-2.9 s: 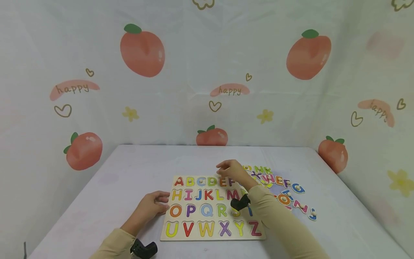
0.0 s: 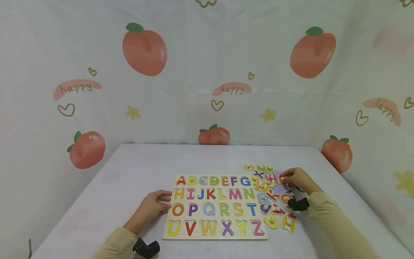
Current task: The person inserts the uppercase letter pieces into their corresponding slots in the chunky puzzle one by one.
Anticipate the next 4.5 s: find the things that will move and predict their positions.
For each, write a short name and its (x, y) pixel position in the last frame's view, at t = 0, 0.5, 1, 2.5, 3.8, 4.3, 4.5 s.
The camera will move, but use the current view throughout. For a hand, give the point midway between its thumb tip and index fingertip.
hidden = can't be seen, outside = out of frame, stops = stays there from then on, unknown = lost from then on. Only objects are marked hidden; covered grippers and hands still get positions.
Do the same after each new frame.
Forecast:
orange letter E piece: (283, 180) (283, 180) (282, 178) (239, 169) (225, 181) stops
right hand: (281, 181) (282, 180) (281, 179) (238, 170) (222, 183) (221, 182) (227, 175)

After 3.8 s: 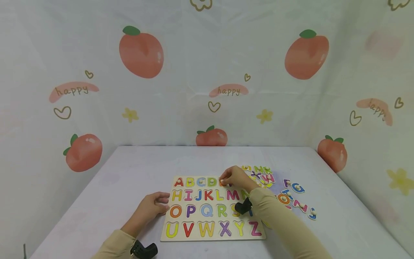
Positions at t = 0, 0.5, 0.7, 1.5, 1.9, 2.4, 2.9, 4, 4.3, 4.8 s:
purple letter F piece: (287, 183) (287, 183) (287, 183) (287, 183) (287, 183) (287, 183) (287, 183) (288, 177) (272, 172) (241, 173)
right hand: (219, 184) (219, 183) (224, 175) (262, 163) (272, 171) (287, 173) (286, 183) (287, 179) (271, 173) (240, 174)

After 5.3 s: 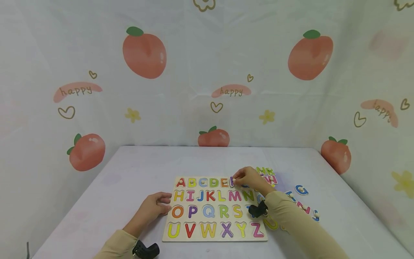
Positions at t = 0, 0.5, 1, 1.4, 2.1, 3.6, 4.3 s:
blue letter G piece: (301, 190) (301, 190) (301, 190) (301, 190) (301, 190) (294, 182) (258, 172)
right hand: (232, 183) (232, 184) (232, 184) (238, 178) (285, 172) (292, 185) (256, 175)

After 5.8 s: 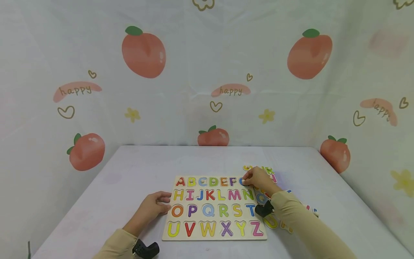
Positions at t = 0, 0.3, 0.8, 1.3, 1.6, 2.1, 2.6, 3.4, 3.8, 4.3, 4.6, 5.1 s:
yellow letter H piece: (286, 227) (286, 227) (286, 227) (286, 227) (286, 227) (286, 227) (286, 227) (286, 223) (285, 222) (264, 197) (236, 185) (194, 185)
right hand: (242, 184) (242, 184) (243, 182) (260, 169) (267, 172) (276, 182) (281, 205) (285, 226) (285, 224) (263, 202) (235, 189) (193, 188)

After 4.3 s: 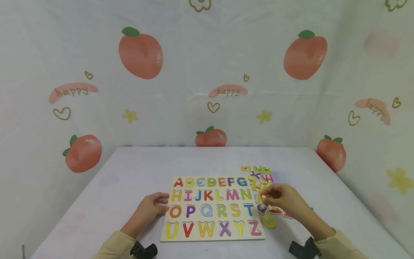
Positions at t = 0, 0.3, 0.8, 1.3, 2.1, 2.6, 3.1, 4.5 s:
yellow letter H piece: (262, 196) (234, 185) (192, 186) (178, 189) (176, 194) stops
right hand: (261, 201) (233, 189) (191, 189) (176, 191) (172, 197) (172, 197) (172, 197) (259, 164)

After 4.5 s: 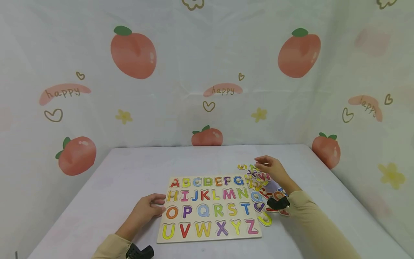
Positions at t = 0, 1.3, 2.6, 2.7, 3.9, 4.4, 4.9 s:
pink letter I piece: (284, 212) (283, 209) (261, 187) (256, 186) (191, 184) (186, 192) (184, 195)
right hand: (255, 162) (280, 208) (259, 190) (255, 189) (188, 187) (182, 195) (181, 197)

